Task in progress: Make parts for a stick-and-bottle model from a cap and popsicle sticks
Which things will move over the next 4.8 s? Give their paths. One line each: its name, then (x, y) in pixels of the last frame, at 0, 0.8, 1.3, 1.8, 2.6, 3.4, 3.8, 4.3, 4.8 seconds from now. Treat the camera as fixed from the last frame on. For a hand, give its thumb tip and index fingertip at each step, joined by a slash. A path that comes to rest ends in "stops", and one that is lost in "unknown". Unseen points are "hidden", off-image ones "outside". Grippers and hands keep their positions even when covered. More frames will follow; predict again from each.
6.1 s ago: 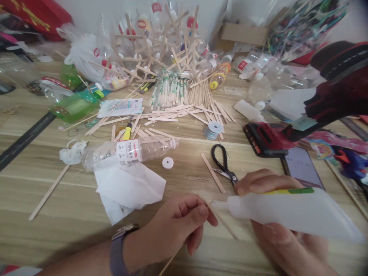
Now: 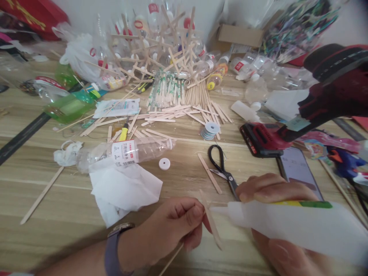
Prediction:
left hand: (207, 203)/(207, 235) (213, 209)/(219, 227) (212, 210)/(218, 224) (211, 207)/(208, 219) (209, 207)/(209, 219) (209, 208)/(208, 219) (210, 207)/(208, 220) (212, 208)/(210, 223) (213, 209)/(210, 229)
right hand: (268, 240)/(258, 201) (267, 235)/(258, 196) (263, 232)/(256, 195) (262, 229)/(255, 198) (266, 233)/(256, 196) (263, 232)/(256, 199) (264, 231)/(255, 198) (267, 231)/(258, 199) (270, 240)/(257, 197)

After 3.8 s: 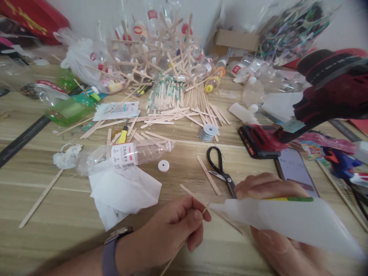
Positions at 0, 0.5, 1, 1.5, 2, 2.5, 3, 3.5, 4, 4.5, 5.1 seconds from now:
white plastic glue bottle: (292, 219) (291, 218) (292, 218) (293, 218) (294, 219) (293, 218) (293, 218) (293, 217) (292, 216) (290, 215) (288, 211)
popsicle stick propeller on a thin skewer: (205, 208) (206, 208) (205, 209) (206, 209) (207, 209) (207, 210) (208, 211) (208, 211) (206, 215) (208, 214) (210, 215)
left hand: (207, 208)/(206, 222) (209, 208)/(208, 224) (210, 210)/(208, 230) (210, 208)/(208, 229) (212, 211)/(211, 228) (209, 210)/(211, 228) (210, 208)/(207, 236) (216, 219)/(204, 227) (212, 215)/(203, 227) (210, 214)/(207, 230) (210, 215)/(204, 240)
right hand: (258, 230)/(251, 198) (261, 231)/(253, 199) (264, 239)/(252, 197) (265, 236)/(253, 199) (263, 238)/(254, 199) (259, 235)/(253, 198) (255, 227)/(253, 199) (263, 241)/(252, 197) (265, 241)/(252, 197) (270, 241)/(253, 198) (269, 228)/(251, 195)

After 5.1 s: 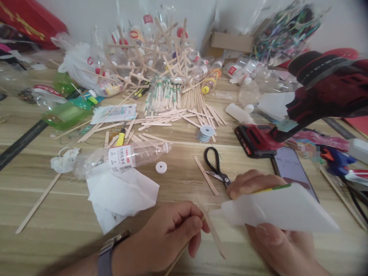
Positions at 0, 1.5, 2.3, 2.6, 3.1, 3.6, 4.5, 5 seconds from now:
white plastic glue bottle: (278, 209) (265, 192) (270, 194) (271, 196) (277, 202) (289, 212) (270, 195) (270, 198)
popsicle stick propeller on a thin skewer: (206, 215) (207, 229) (208, 228) (209, 227) (207, 231) (206, 230) (210, 234) (210, 235)
left hand: (205, 215)/(201, 240) (206, 238)/(200, 248) (212, 234)/(211, 250) (216, 234)/(214, 254) (210, 232)/(199, 256) (214, 233)/(209, 257) (212, 244)/(209, 253) (212, 242)/(210, 253)
right hand: (260, 225)/(244, 194) (254, 206)/(235, 191) (259, 209)/(240, 200) (263, 215)/(239, 199) (274, 230)/(244, 199) (284, 241)/(241, 203) (271, 207)/(240, 197) (272, 214)/(240, 199)

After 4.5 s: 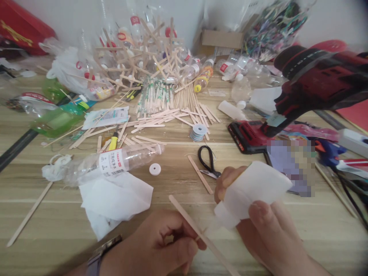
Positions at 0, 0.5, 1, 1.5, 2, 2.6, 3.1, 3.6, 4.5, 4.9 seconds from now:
white plastic glue bottle: (252, 192) (252, 195) (255, 198) (258, 201) (257, 199) (261, 198) (260, 202) (265, 204) (266, 204) (268, 206)
popsicle stick propeller on a thin skewer: (200, 234) (201, 235) (201, 236) (199, 238) (202, 236) (202, 235) (203, 236) (203, 236) (201, 242) (201, 248)
left hand: (199, 244)/(202, 253) (201, 242)/(203, 253) (208, 240)/(198, 260) (204, 235)/(202, 263) (202, 238)/(208, 264) (202, 237)/(202, 253) (201, 239)/(209, 256) (201, 241)/(201, 263) (201, 244)/(206, 273) (210, 251)/(205, 275)
right hand: (252, 205)/(225, 195) (253, 211)/(226, 198) (260, 219)/(230, 202) (255, 224)/(229, 206) (258, 218)/(227, 201) (260, 219)/(233, 207) (268, 224)/(229, 211) (267, 231)/(228, 206) (260, 232)/(233, 213) (255, 240)/(235, 215)

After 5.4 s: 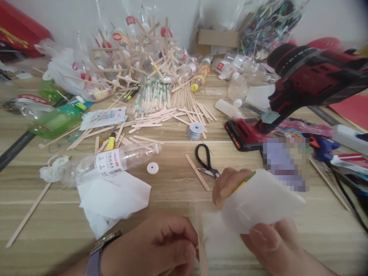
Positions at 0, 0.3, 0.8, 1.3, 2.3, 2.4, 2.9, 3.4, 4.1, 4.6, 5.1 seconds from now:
white plastic glue bottle: (256, 202) (257, 204) (256, 205) (257, 206) (259, 206) (260, 205) (265, 196) (254, 203) stops
left hand: (199, 247)/(192, 258) (200, 256)/(199, 269) (200, 255)/(199, 263) (198, 253)/(197, 261) (197, 249)/(202, 260) (197, 249)/(199, 260) (197, 248)/(199, 263) (199, 250)/(201, 264) (200, 251)/(204, 267) (199, 246)/(198, 266) (200, 247)/outside
right hand: (243, 230)/(223, 212) (239, 233)/(224, 215) (240, 236)/(226, 217) (246, 232)/(218, 213) (254, 236)/(221, 215) (250, 238)/(223, 212) (267, 218)/(228, 204) (255, 229)/(223, 210) (256, 234)/(226, 213) (247, 227)/(226, 208) unknown

